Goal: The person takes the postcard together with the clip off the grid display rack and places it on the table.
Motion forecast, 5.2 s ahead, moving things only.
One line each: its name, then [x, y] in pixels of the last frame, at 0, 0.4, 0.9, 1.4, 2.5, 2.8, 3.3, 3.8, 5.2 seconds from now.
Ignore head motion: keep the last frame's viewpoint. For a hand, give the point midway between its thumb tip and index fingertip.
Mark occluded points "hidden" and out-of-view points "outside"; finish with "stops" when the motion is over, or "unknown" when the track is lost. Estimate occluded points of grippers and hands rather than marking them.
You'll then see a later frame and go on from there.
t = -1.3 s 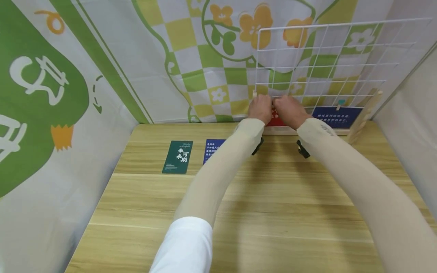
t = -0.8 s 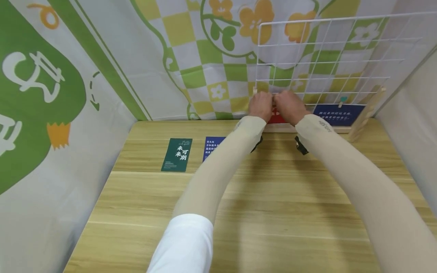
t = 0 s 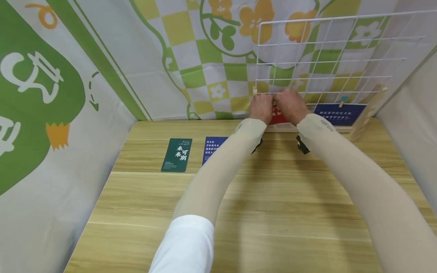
red postcard: [277, 114] [277, 114] [277, 115] [278, 116] [264, 119] [254, 120] [241, 123] [229, 126] [178, 150]
white heart clip: hidden hidden hidden [277, 99] [300, 102] [305, 104] [321, 114] [333, 123] [347, 156]
left hand: [262, 104] [261, 105] [261, 105] [258, 108] [234, 119] [223, 123] [210, 130] [201, 137] [153, 168]
right hand: [271, 102] [271, 102] [272, 101] [272, 99] [294, 99] [299, 101] [314, 108] [325, 119] [336, 152]

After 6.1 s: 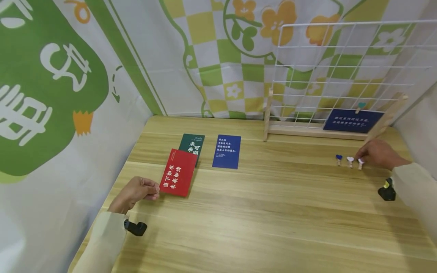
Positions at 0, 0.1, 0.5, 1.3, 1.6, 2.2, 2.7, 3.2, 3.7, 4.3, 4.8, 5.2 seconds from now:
red postcard: [178, 172] [178, 174] [177, 184] [176, 189] [177, 188] [177, 188] [181, 188] stops
left hand: [154, 188] [154, 190] [151, 199] [151, 204] [152, 204] [152, 204] [157, 192] [188, 167] [220, 153] [256, 142] [282, 128] [298, 121]
right hand: [349, 159] [349, 159] [348, 159] [348, 158] [348, 158] [349, 156] [352, 150] [355, 142] [355, 132] [358, 120] [356, 109] [353, 106]

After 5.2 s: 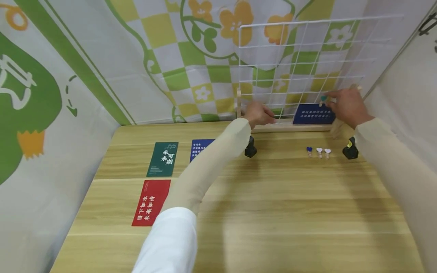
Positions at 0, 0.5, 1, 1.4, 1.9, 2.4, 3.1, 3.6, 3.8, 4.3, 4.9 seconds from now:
navy postcard with two lines of text: [315, 114] [315, 114] [313, 113] [313, 113] [314, 113] [314, 114] [314, 114] [315, 116] [314, 116] [303, 116] [279, 128]
teal heart clip: [323, 100] [323, 101] [322, 102] [322, 102] [321, 102] [321, 102] [321, 102] [322, 102] [323, 101] [328, 99] [345, 105]
left hand: [268, 119] [279, 117] [287, 115] [289, 113] [290, 113] [289, 117] [290, 116] [289, 118] [288, 118] [274, 118] [252, 126]
right hand: [316, 100] [316, 100] [316, 103] [317, 103] [317, 102] [317, 101] [316, 98] [316, 99] [317, 97] [321, 97] [336, 103]

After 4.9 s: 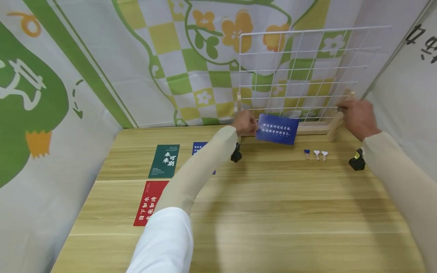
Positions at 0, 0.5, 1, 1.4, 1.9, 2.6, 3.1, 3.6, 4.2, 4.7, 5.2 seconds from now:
navy postcard with two lines of text: [277, 130] [255, 137] [231, 150] [224, 163] [215, 176] [207, 188] [202, 193] [197, 197] stops
teal heart clip: [340, 109] [347, 117] [344, 125] [342, 130] [343, 140] [337, 152] [334, 156] stops
left hand: [251, 129] [229, 133] [207, 143] [199, 152] [193, 162] [190, 168] [193, 171] [193, 175] stops
right hand: [331, 107] [338, 114] [336, 122] [333, 128] [335, 136] [329, 149] [326, 152] stops

